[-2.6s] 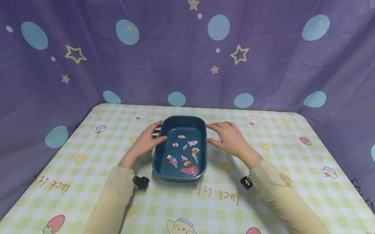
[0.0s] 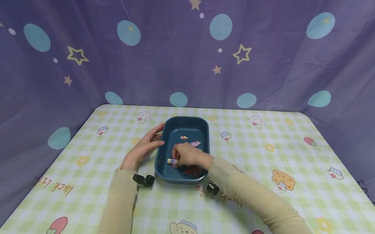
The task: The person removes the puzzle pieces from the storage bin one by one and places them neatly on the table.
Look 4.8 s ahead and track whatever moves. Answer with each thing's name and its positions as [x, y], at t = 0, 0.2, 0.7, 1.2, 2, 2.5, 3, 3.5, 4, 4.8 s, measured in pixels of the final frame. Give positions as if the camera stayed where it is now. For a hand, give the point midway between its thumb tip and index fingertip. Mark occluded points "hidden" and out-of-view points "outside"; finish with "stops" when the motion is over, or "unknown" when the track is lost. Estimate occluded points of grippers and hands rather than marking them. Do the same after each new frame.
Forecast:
purple and yellow puzzle piece: [173, 162] [175, 160] [177, 152] [192, 138] [215, 129] [223, 134] [222, 136] stops
right hand: [171, 164] [172, 162] [175, 152] [189, 139] [212, 129] [221, 133] [221, 137] [220, 137] [219, 134] [190, 136]

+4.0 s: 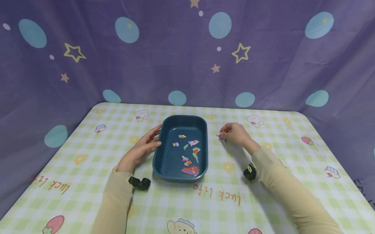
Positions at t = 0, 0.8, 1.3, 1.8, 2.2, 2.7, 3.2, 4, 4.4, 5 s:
orange and white puzzle piece: [182, 136] [182, 136] [182, 136] [182, 136] [182, 137] [182, 136] [182, 142] [179, 139] [184, 132] [201, 129]
right hand: [217, 133] [189, 135] [178, 142] [174, 138] [175, 139] [175, 139] [177, 142] [175, 139] [179, 134] [196, 129]

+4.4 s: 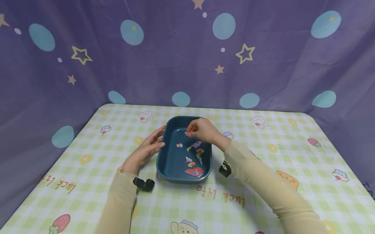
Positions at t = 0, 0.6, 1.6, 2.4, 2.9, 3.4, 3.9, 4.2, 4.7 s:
orange and white puzzle piece: [188, 133] [205, 130] [233, 135] [235, 138] stops
right hand: [183, 135] [200, 130] [229, 134] [232, 137] [232, 136] [215, 130] [191, 131] [181, 137] [173, 146]

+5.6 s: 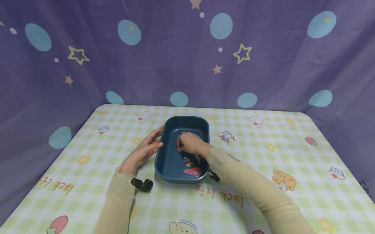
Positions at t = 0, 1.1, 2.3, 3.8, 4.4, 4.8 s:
small blue and pink puzzle piece: [179, 147] [187, 141] [229, 132] [242, 138] stops
right hand: [175, 149] [180, 141] [223, 130] [237, 135] [216, 130] [197, 130]

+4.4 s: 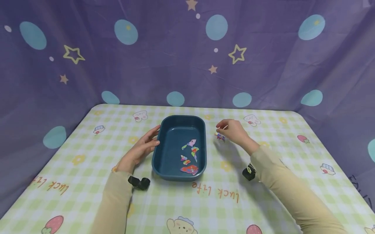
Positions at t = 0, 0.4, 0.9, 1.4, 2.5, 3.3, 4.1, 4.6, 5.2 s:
striped multicolored triangular puzzle piece: [183, 158] [183, 158] [183, 158] [183, 157] [182, 157] [195, 140] [230, 133] [242, 134] [244, 136]
right hand: [213, 129] [194, 129] [177, 141] [174, 153] [176, 157] [191, 139] [225, 131] [238, 132] [241, 135]

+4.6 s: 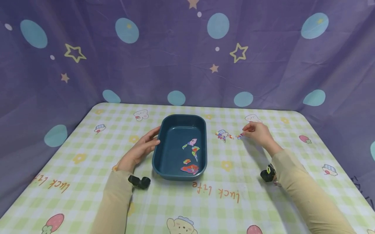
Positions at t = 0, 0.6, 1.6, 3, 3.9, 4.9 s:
right hand: [239, 131] [242, 134] [227, 127] [178, 158] [181, 162] [178, 156]

